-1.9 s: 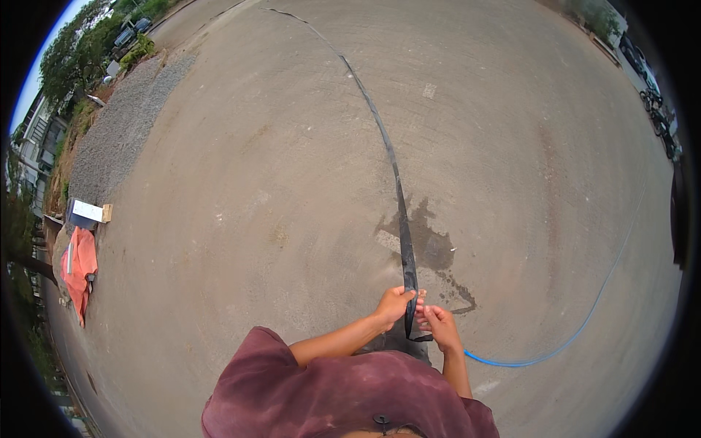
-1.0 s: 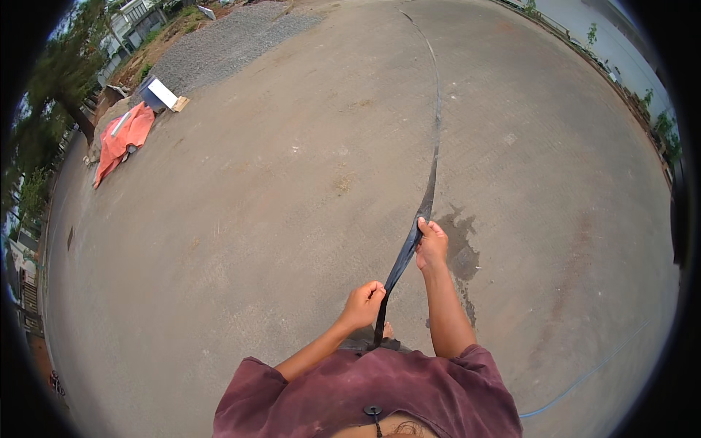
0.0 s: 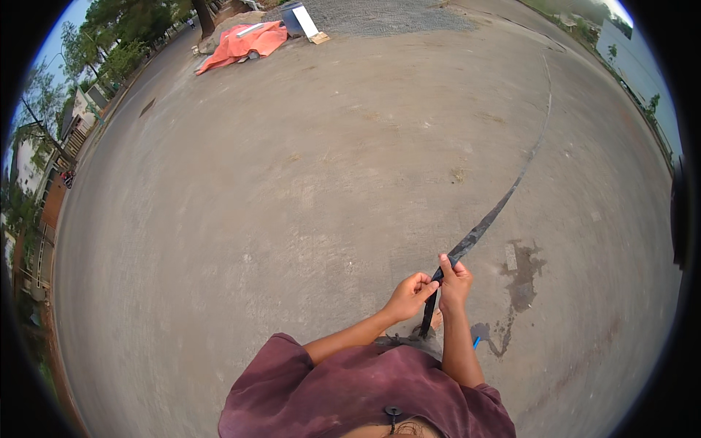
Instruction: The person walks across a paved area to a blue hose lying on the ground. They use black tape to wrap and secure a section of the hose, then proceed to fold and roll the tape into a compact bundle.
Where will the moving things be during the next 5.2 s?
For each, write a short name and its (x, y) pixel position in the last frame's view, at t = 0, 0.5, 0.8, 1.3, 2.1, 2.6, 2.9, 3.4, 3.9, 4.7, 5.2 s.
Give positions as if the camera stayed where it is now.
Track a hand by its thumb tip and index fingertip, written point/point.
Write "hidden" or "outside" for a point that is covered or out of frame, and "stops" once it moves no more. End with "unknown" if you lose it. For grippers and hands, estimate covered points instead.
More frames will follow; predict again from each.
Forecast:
long flat black plastic tape: (444, 272) (428, 274) (426, 281) (416, 307) (449, 297) (437, 293) (434, 299) (438, 300) (431, 300) (462, 280) (467, 279)
left hand: (433, 283)/(435, 285) (398, 303)/(399, 304) (394, 315)/(396, 306) (410, 316)/(416, 310) (441, 313)/(442, 308) (429, 308)/(426, 309) (430, 306)/(424, 308) (432, 308)/(426, 315) (432, 297)/(426, 289) (451, 274)/(452, 281) (453, 277)/(455, 282)
right hand: (445, 254)/(440, 258) (440, 248)/(432, 253) (443, 251)/(435, 256) (418, 319)/(416, 307) (453, 300)/(453, 299) (439, 290)/(442, 296) (439, 295)/(441, 300) (441, 294)/(443, 299) (440, 294)/(444, 293) (453, 287)/(450, 297) (462, 279)/(465, 290)

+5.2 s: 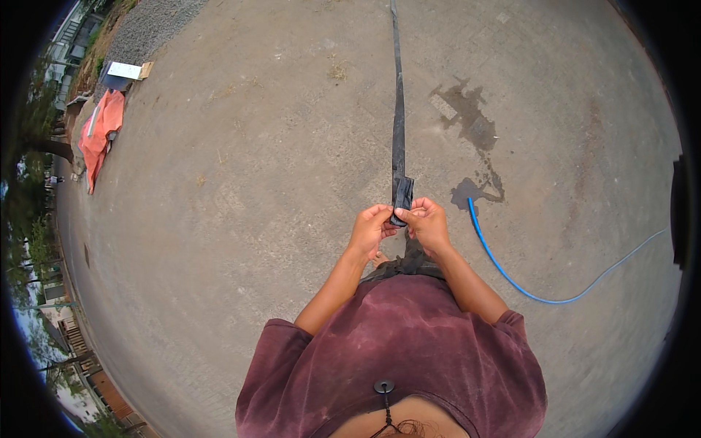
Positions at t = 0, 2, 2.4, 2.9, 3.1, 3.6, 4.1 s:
long flat black plastic tape: (403, 200) (412, 98) (391, 58) (392, 26) (399, 8) outside outside
left hand: (389, 208)/(395, 211) (396, 103)/(395, 89) (392, 66)/(391, 68) (394, 32)/(394, 32) (399, 20)/(392, 18) outside outside
right hand: (398, 207)/(409, 214) (422, 103)/(413, 90) (394, 66)/(396, 55) (399, 39)/(398, 34) (408, 14)/(407, 6) outside outside

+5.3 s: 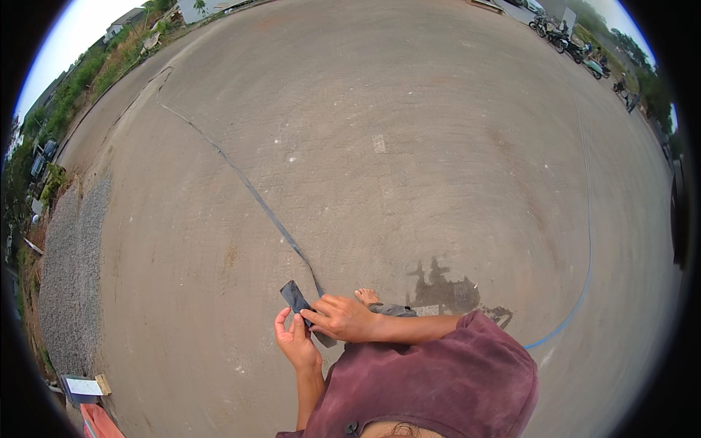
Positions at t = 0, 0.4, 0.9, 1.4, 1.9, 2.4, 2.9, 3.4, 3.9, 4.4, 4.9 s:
long flat black plastic tape: (297, 302) (301, 274) (307, 278) (303, 296) (301, 291) (298, 284) (295, 274) (311, 272) (301, 274) (304, 278) (304, 290)
left hand: (297, 315)/(287, 309) (303, 290)/(294, 285) (301, 292)/(295, 284) (300, 302)/(288, 294) (308, 294)/(306, 285) (298, 288)/(301, 279) (298, 287)/(297, 282) (325, 290)/(328, 287) (316, 287)/(321, 284) (314, 287)/(305, 285) (300, 293)/(285, 287)
right hand: (317, 328)/(304, 310) (328, 302)/(309, 282) (321, 295)/(309, 285) (316, 297)/(307, 289) (305, 293)/(293, 276) (301, 299)/(296, 267) (304, 284)/(305, 282) (319, 275)/(319, 264) (325, 282)/(315, 272) (323, 286)/(315, 272) (312, 289)/(304, 283)

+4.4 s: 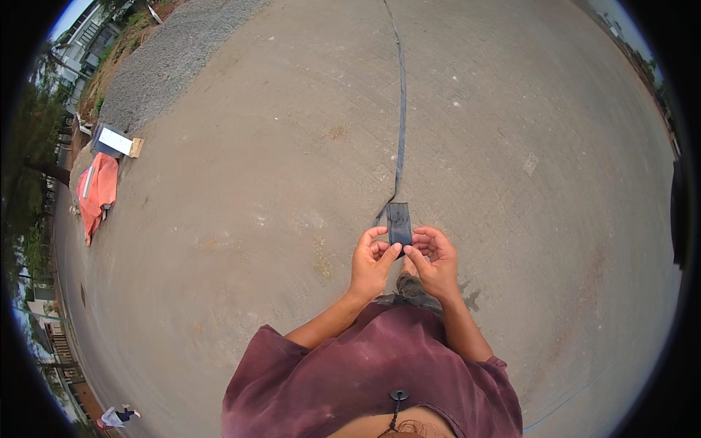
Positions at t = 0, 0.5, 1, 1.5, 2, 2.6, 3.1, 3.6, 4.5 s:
long flat black plastic tape: (399, 227) (389, 237) (389, 211) (416, 173) (414, 152) (378, 104) (375, 75) (399, 41) (372, 11)
left hand: (398, 242)/(393, 232) (385, 238)/(377, 220) (389, 215)/(396, 214) (413, 191)/(414, 187) (409, 164)/(405, 154) (372, 95)/(371, 96) (369, 68)/(361, 70) (398, 42)/(397, 43) (369, 9)/(364, 16)
right hand: (407, 250)/(413, 231) (396, 242)/(395, 231) (397, 230)/(399, 199) (425, 197)/(432, 172) (422, 171)/(420, 155) (384, 104)/(391, 88) (384, 87)/(380, 71) (404, 39)/(407, 28) (382, 13)/(377, 3)

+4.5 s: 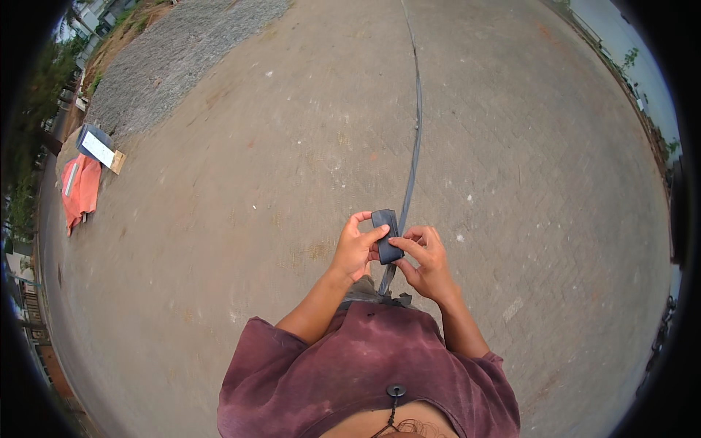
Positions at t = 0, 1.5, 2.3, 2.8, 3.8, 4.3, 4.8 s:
long flat black plastic tape: (387, 235) (407, 163) (397, 161) (419, 146) (459, 150) (427, 94) (411, 70)
left hand: (384, 225)/(374, 216) (405, 158)/(401, 153) (392, 154)/(383, 150) (420, 159)/(420, 156) (461, 148)/(453, 138) (425, 92)/(425, 92) (408, 67)/(404, 68)
right hand: (400, 259)/(398, 240) (412, 169)/(411, 158) (408, 182)/(403, 161) (426, 151)/(432, 130) (462, 144)/(460, 136) (437, 110)/(442, 93) (420, 85)/(418, 67)

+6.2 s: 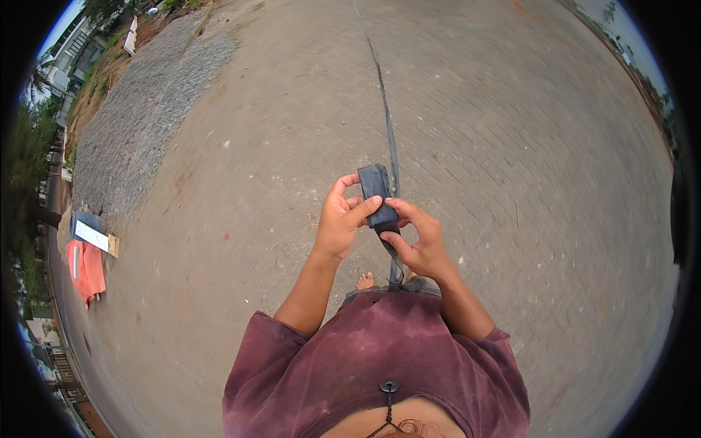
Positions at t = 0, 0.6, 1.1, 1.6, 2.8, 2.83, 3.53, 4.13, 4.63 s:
long flat black plastic tape: (378, 197) (388, 206) (385, 195) (387, 183) (395, 200) (397, 199) (402, 191) (418, 215) (411, 202)
left hand: (377, 197)/(367, 179) (385, 207)/(392, 199) (379, 191)/(382, 181) (381, 177)/(382, 170) (391, 194)/(393, 191) (391, 193)/(393, 192) (399, 188)/(402, 187) (391, 191)/(390, 179) (407, 188)/(403, 181)
right hand: (385, 232)/(388, 204) (400, 209)/(409, 179) (395, 221)/(407, 189) (404, 223)/(412, 204) (404, 212)/(406, 192) (403, 212)/(405, 192) (405, 216)/(414, 192) (416, 218)/(421, 207) (408, 230)/(421, 198)

